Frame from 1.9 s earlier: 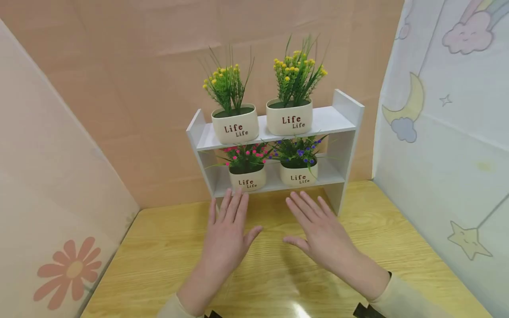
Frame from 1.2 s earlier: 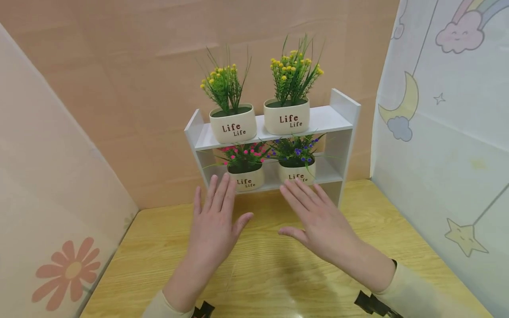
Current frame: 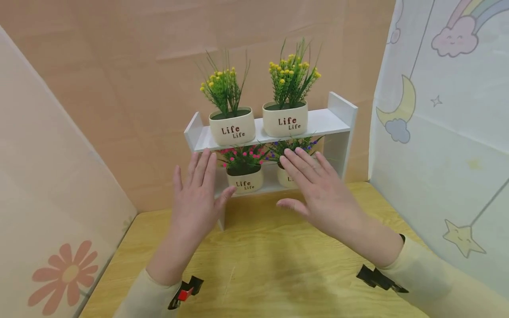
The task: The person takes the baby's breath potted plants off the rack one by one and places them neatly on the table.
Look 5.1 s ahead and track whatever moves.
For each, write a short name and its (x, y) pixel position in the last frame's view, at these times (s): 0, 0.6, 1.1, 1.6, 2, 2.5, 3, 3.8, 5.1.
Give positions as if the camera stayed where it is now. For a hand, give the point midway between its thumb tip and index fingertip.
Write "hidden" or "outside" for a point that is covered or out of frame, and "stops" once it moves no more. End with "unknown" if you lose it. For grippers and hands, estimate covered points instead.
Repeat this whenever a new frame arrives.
left hand: (227, 171) (223, 156) (223, 155) (224, 155) stops
right hand: (285, 180) (298, 150) (311, 130) (314, 114) (315, 107) (313, 105) (305, 101) (294, 108) (298, 104)

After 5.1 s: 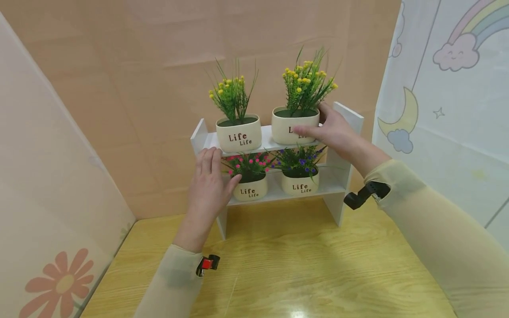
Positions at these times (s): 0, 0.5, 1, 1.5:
yellow flower plant in cream pot: (297, 115) (305, 112) (310, 120) (314, 139)
right hand: (304, 112) (310, 111) (316, 122) (322, 144)

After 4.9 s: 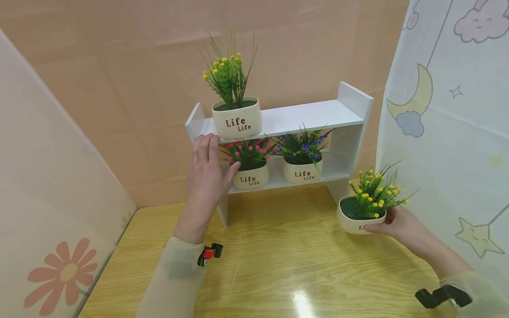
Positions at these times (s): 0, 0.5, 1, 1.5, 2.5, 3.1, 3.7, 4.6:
yellow flower plant in cream pot: (364, 208) (364, 212) (365, 211) (366, 211) (365, 213) (365, 221) stops
right hand: (373, 213) (373, 220) (376, 221) (375, 218) (377, 214) (397, 206) (407, 192) (386, 163)

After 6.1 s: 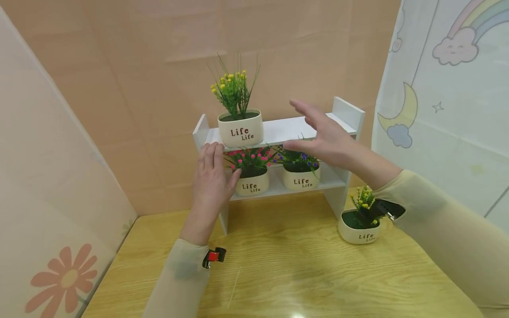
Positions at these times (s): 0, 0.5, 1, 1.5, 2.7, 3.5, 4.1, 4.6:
yellow flower plant in cream pot: (239, 117) (239, 117) (239, 117) (239, 117) (239, 117) (239, 115) (243, 111) (249, 111)
right hand: (292, 120) (270, 112) (257, 113) (252, 115) (249, 115) (250, 114) (255, 109) (261, 110)

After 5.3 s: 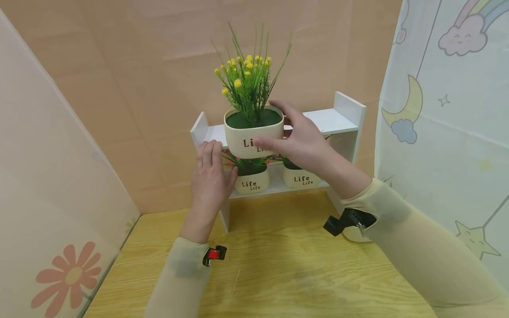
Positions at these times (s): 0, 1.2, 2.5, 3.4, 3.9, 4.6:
yellow flower plant in cream pot: (254, 119) (278, 168) (297, 216) (306, 223) (314, 223) (319, 224)
right hand: (265, 119) (292, 170) (310, 218) (319, 226) (327, 226) (330, 226)

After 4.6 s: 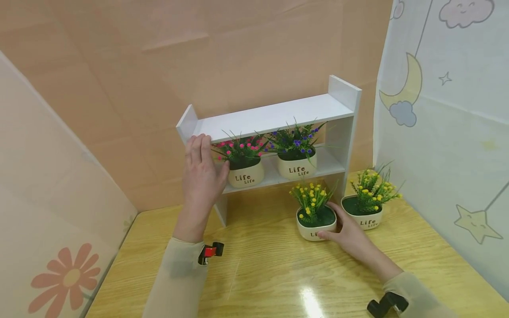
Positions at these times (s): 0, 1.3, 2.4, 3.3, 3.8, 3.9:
right hand: (328, 218) (334, 217) (337, 214) (343, 183) (345, 153) (345, 148)

